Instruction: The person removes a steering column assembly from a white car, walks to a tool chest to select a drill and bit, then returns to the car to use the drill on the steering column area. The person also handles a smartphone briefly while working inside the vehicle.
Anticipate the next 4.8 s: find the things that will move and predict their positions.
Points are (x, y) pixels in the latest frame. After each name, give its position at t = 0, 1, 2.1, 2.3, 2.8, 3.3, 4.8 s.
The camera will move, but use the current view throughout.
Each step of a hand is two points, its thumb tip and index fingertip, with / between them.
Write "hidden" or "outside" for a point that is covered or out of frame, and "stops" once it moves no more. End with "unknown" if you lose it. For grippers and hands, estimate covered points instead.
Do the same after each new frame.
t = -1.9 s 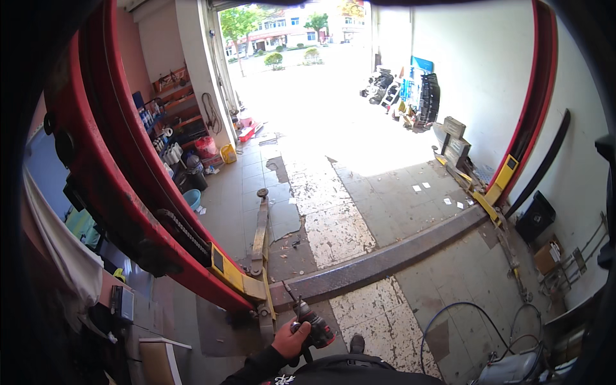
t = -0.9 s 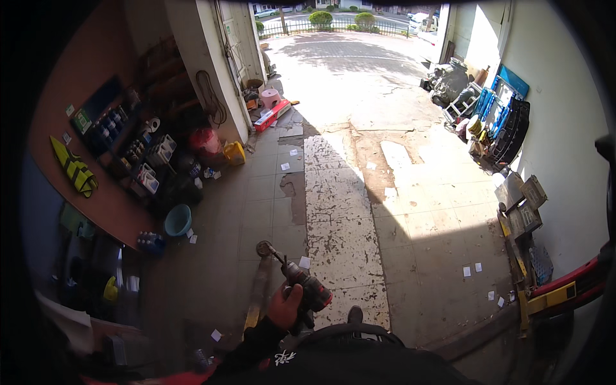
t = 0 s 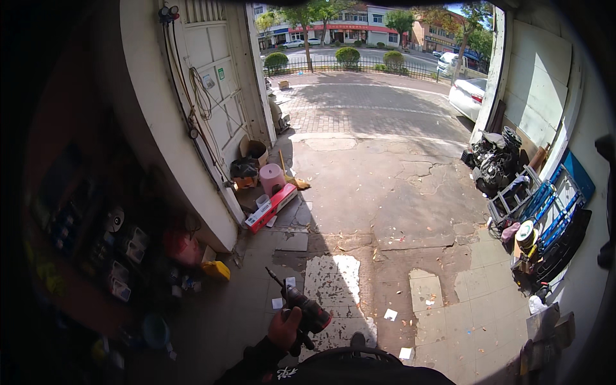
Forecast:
black and red cordless drill: (309, 312) (322, 114) (308, 76) (306, 75) (303, 73) (302, 69) (294, 61)
ratchet wrench and screwdriver bunch: (286, 314) (313, 114) (304, 77) (302, 76) (300, 73) (299, 69) (292, 61)
left hand: (296, 307)/(311, 308) (316, 111)/(320, 117) (306, 75)/(307, 79) (304, 74)/(305, 77) (301, 71)/(302, 74) (300, 68)/(301, 70) (292, 61)/(294, 62)
right hand: outside/(426, 383) (396, 199)/(401, 202) (346, 88)/(346, 89) (340, 88)/(340, 88) (347, 102)/(349, 103) (327, 85)/(328, 86) (305, 71)/(305, 73)

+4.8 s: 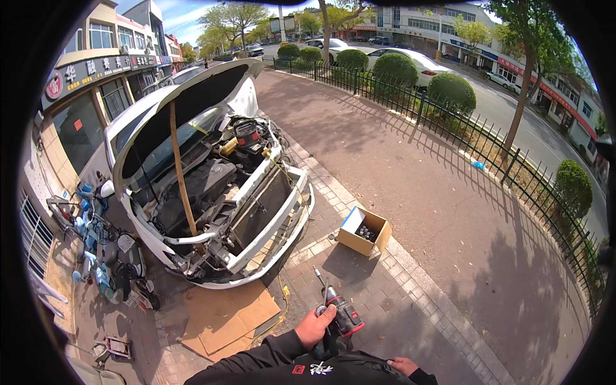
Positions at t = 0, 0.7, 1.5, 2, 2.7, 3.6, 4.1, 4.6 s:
black and red cordless drill: (343, 314) (410, 159) (390, 95) (349, 83) (307, 74) (262, 73) (240, 78) (221, 88)
ratchet wrench and screwdriver bunch: (322, 311) (401, 161) (376, 94) (334, 85) (298, 76) (258, 74) (240, 84) (232, 88)
left hand: (334, 306)/(344, 317) (405, 154)/(409, 162) (377, 90)/(382, 94) (336, 82)/(335, 85) (300, 74)/(301, 75) (260, 72)/(259, 73) (240, 83)/(239, 84) (231, 88)/(231, 89)
right hand: (387, 363)/(383, 364) (435, 228)/(434, 229) (388, 97)/(385, 98) (351, 84)/(348, 87) (309, 74)/(308, 76) (264, 73)/(263, 75) (242, 78)/(241, 80) (225, 87)/(223, 89)

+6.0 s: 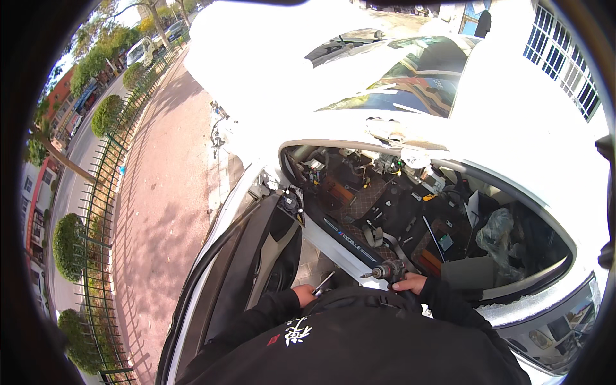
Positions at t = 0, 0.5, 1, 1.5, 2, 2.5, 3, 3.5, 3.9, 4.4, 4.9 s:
black and red cordless drill: (393, 271) (402, 287) (417, 287) (435, 286) (435, 289) (379, 256) (357, 233) (357, 217) (371, 198) (369, 206) (373, 205)
ratchet wrench and screwdriver bunch: (318, 290) (329, 284) (343, 263) (325, 279) (328, 253) (285, 294) (289, 309) (312, 293) (338, 252) (341, 229) (338, 223)
left hand: (321, 302)/(317, 301) (334, 295)/(329, 295) (357, 273)/(350, 276) (333, 289)/(332, 291) (331, 266)/(325, 267) (293, 301)/(288, 299) (295, 312)/(292, 312) (318, 299)/(317, 302) (345, 254)/(345, 257) (349, 225)/(350, 227) (343, 219)/(344, 221)
right hand: (392, 285)/(387, 287) (406, 310)/(400, 305) (409, 302)/(404, 302) (437, 297)/(424, 300) (437, 299)/(423, 299) (380, 267)/(377, 275) (357, 248)/(364, 252) (363, 231)/(369, 231) (374, 210)/(376, 209) (377, 214)/(374, 208) (381, 213)/(382, 208)

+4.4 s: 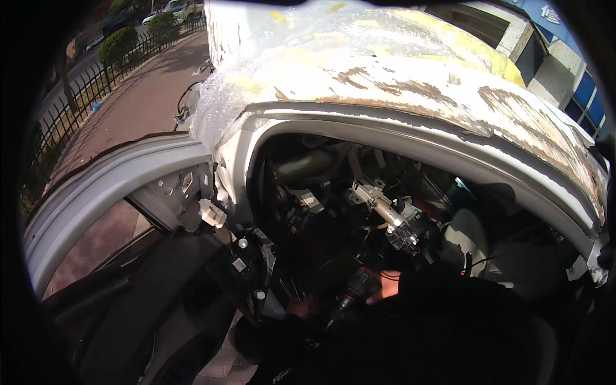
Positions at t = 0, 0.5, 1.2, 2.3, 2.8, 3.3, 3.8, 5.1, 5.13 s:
black and red cordless drill: (360, 288) (364, 287) (353, 279) (397, 273) (458, 244) (402, 292) (382, 268) (391, 260) (391, 260)
ratchet wrench and screwdriver bunch: (298, 296) (297, 288) (285, 291) (275, 301) (281, 307) (276, 309) (310, 297) (351, 298) (351, 298)
left hand: (312, 296)/(312, 298) (306, 286)/(306, 288) (289, 283)/(293, 289) (278, 297)/(283, 301) (285, 299)/(286, 302) (282, 304)/(282, 306) (319, 299)/(316, 296) (353, 308)/(355, 298) (352, 307)/(354, 297)
right hand: (370, 304)/(364, 292) (375, 303)/(375, 294) (359, 296)/(365, 291) (407, 296)/(405, 274) (456, 263)/(452, 250) (393, 300)/(395, 303) (380, 281)/(385, 278) (380, 318)/(375, 319) (383, 319)/(379, 320)

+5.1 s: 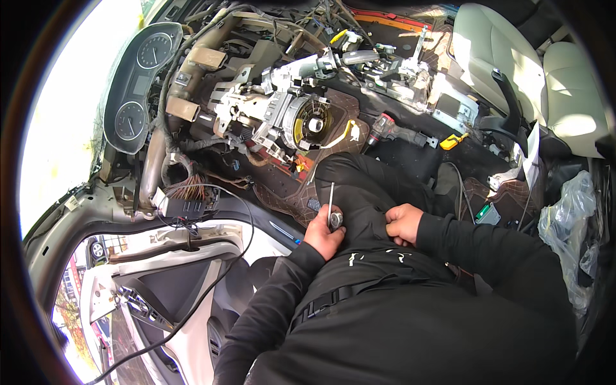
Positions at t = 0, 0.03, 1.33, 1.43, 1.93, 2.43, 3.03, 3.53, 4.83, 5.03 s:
black and red cordless drill: (387, 129) (387, 129) (387, 129) (387, 129) (387, 129) (387, 129) (386, 127) (412, 119) (422, 115) (421, 118)
ratchet wrench and screwdriver bunch: (334, 219) (333, 219) (282, 242) (283, 242) (287, 244) (287, 243) (296, 239) (302, 222) (300, 229) (299, 230)
smartphone: hidden hidden (411, 131) (410, 132) (455, 105) (453, 99) stops
left hand: (343, 231)/(339, 216) (341, 229)/(338, 215) (294, 241)/(291, 238) (295, 241)/(292, 238) (298, 242)/(295, 239) (300, 242)/(297, 239) (305, 240)/(304, 237) (308, 223)/(309, 223) (305, 230)/(306, 231) (304, 230)/(305, 230)
right hand: (385, 232)/(383, 232) (390, 232)/(389, 232) (430, 124)/(405, 127) (428, 125)/(407, 127) (462, 97)/(460, 100) (456, 96)/(460, 91) (407, 147)/(410, 134) (435, 149)/(439, 130) (449, 143)/(447, 121) (449, 148)/(448, 127)

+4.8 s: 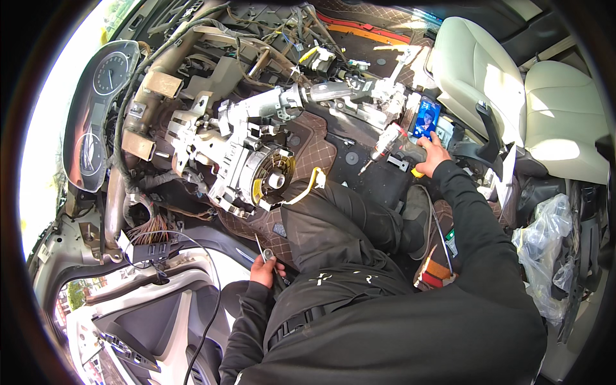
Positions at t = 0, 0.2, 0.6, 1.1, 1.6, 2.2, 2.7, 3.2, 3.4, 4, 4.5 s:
black and red cordless drill: (394, 141) (393, 144) (397, 148) (396, 145) (395, 145) (380, 179) (345, 223) (210, 34) (168, 50) (133, 81) (122, 94)
ratchet wrench and screwdriver bunch: (267, 255) (266, 256) (265, 257) (266, 260) (267, 260) (268, 262) (274, 263) (275, 258) (274, 256) (274, 258) (279, 252)
right hand: (420, 167)/(419, 144) (420, 172)/(420, 150) (423, 171)/(421, 149) (423, 169)/(421, 146) (424, 169)/(422, 147) (404, 211)/(404, 184) (388, 247)/(367, 197) (275, 62)/(273, 24) (210, 43)/(215, 4) (167, 68)/(171, 34) (144, 78)/(143, 50)

